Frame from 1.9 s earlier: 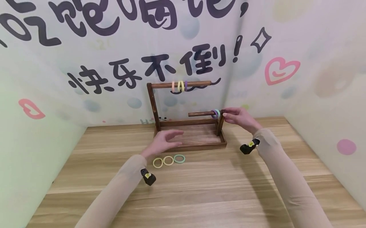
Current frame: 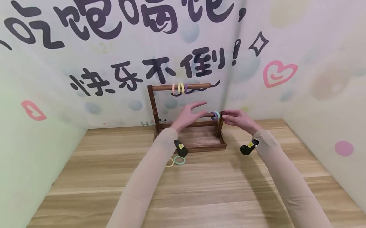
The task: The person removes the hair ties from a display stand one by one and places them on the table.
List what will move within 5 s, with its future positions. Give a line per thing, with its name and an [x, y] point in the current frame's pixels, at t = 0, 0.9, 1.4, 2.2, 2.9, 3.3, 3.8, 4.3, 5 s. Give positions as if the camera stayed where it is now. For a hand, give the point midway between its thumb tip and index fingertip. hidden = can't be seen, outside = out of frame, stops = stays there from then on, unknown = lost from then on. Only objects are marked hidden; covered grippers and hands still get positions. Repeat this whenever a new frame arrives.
purple hair tie: [213, 116] [214, 115] [214, 114] [199, 112] [189, 114] [186, 118] [185, 123] [183, 130] [186, 143]
left hand: [206, 107] [216, 114] [214, 114] [201, 112] [191, 114] [187, 117] [184, 121] [183, 129] [186, 141]

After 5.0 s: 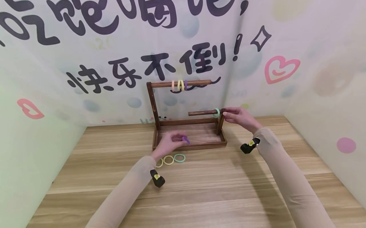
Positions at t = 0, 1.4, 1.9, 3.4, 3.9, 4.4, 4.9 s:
purple hair tie: [186, 141] [191, 156] stops
left hand: [186, 139] [192, 155] [191, 150] [188, 107] [196, 107] [206, 102] [216, 106]

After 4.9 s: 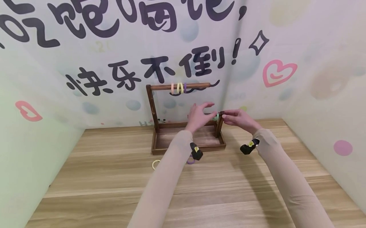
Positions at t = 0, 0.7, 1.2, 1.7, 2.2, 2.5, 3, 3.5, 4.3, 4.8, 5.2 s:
mint green hair tie: [217, 117] [216, 115] [213, 114] [206, 114] [196, 112] [192, 114] [187, 116] [185, 119] [187, 130] [196, 141] [202, 148]
left hand: [215, 108] [218, 113] [215, 113] [208, 113] [198, 112] [194, 112] [188, 114] [184, 117] [185, 129] [195, 140] [201, 147]

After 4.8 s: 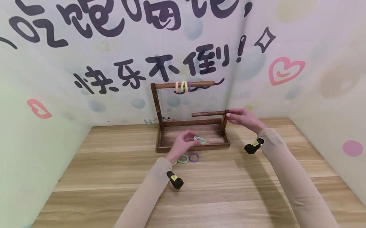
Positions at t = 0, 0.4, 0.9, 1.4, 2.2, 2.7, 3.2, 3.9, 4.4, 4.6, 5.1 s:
mint green hair tie: [200, 139] [206, 147] [208, 150] [208, 154] [205, 157] stops
left hand: [198, 139] [205, 146] [208, 148] [209, 153] [198, 147] [172, 119] [151, 100] [154, 85] stops
right hand: [227, 113] [227, 113] [227, 113] [227, 113] [227, 113] [225, 112] [221, 97] [209, 85] [194, 84] [192, 84] [189, 83]

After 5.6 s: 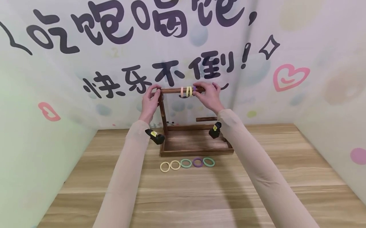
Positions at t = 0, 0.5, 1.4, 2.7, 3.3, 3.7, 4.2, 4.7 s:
purple hair tie: [194, 90] [198, 89] [209, 88] [224, 91] [231, 99] [232, 105] [233, 112] [233, 120]
right hand: [193, 89] [196, 88] [207, 87] [223, 90] [230, 98] [232, 104] [234, 111] [234, 119]

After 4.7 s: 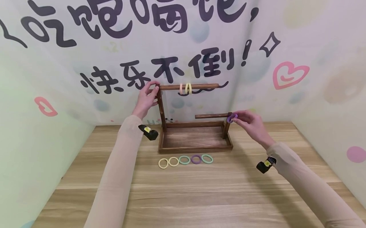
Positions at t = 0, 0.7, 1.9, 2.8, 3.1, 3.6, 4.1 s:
purple hair tie: [232, 118] [228, 133] [219, 152] [217, 157] stops
right hand: [233, 117] [229, 132] [220, 151] [218, 156] [218, 157] [218, 153] [215, 146]

